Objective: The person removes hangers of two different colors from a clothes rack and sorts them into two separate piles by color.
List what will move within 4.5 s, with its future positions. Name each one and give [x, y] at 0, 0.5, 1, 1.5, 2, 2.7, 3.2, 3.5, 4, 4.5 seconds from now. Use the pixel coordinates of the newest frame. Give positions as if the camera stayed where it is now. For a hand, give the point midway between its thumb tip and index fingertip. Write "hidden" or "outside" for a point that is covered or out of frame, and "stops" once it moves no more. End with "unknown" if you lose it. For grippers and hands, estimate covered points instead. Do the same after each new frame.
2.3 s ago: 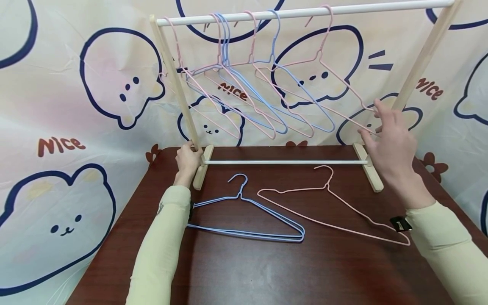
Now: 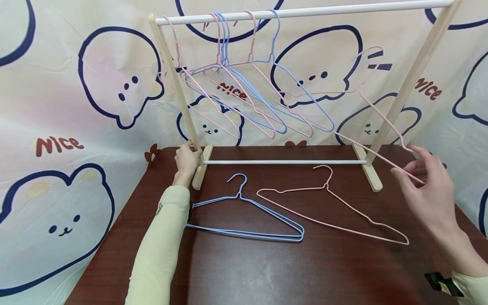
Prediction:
pink wire hanger: [361, 120] [357, 142] [346, 167] [336, 189] [333, 197] [330, 204] stops
right hand: [396, 158] [395, 178] [393, 201] [390, 219] [386, 224] [381, 228] [377, 223] [369, 215] [356, 202] [350, 186]

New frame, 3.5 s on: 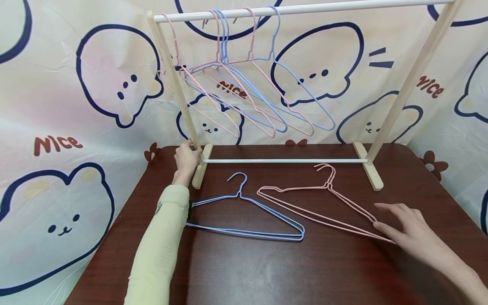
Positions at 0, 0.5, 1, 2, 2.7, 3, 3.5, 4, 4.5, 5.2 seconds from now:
blue wire hanger: [282, 86] [282, 86] [282, 86] [282, 86] [282, 86] [283, 86] [282, 86] [292, 78] [300, 77] [304, 102]
right hand: [370, 214] [356, 202] [351, 185] [328, 145] [319, 117] [315, 113] [316, 112] [326, 114] [336, 118] [340, 141]

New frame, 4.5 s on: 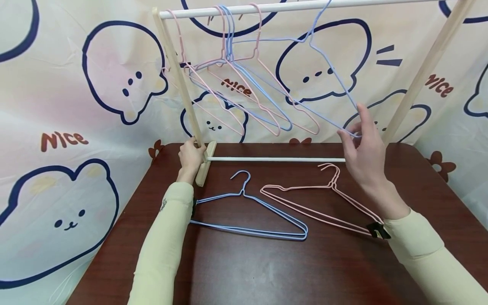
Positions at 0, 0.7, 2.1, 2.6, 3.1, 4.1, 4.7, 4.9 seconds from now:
blue wire hanger: [306, 75] [310, 100] [267, 177] [253, 195] [250, 204] [248, 211] stops
right hand: [342, 117] [346, 140] [309, 194] [296, 207] [290, 214] [291, 222] stops

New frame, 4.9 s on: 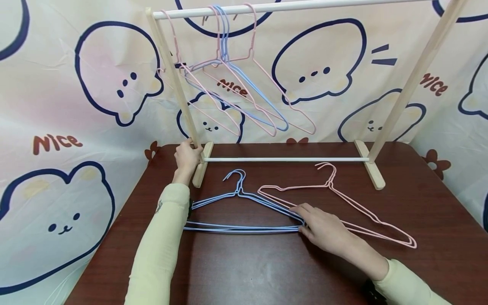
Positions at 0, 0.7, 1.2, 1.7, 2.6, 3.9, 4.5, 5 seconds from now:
pink wire hanger: [262, 87] [262, 87] [262, 87] [262, 87] [263, 87] [280, 79] [305, 83] [321, 104]
right hand: [289, 218] [298, 182] [307, 152] [306, 131] [292, 116] [315, 116] [340, 128] [359, 150]

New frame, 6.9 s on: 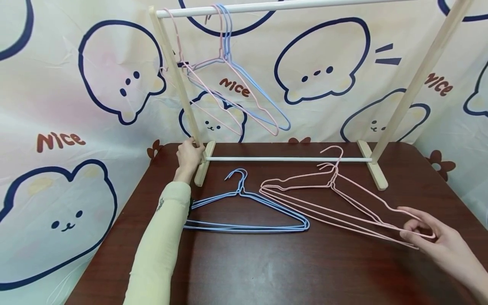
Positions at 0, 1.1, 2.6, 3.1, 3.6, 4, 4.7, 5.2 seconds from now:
pink wire hanger: [340, 194] [330, 204] stops
right hand: [395, 219] [389, 224] [311, 157] [296, 136] [282, 123] [273, 117] stops

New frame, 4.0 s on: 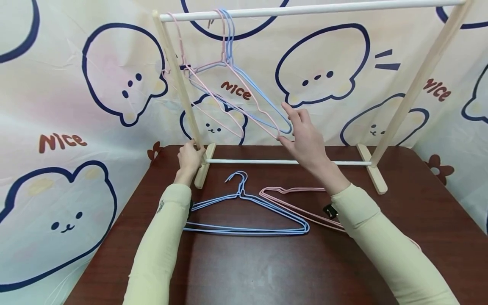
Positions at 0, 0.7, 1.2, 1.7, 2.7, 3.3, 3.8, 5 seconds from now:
blue wire hanger: [243, 90] [243, 91] [244, 90] [251, 84] [283, 92] [306, 82] [311, 106] [270, 175]
right hand: [274, 120] [270, 118] [273, 119] [284, 119] [316, 133] [338, 131] [346, 151] [314, 195]

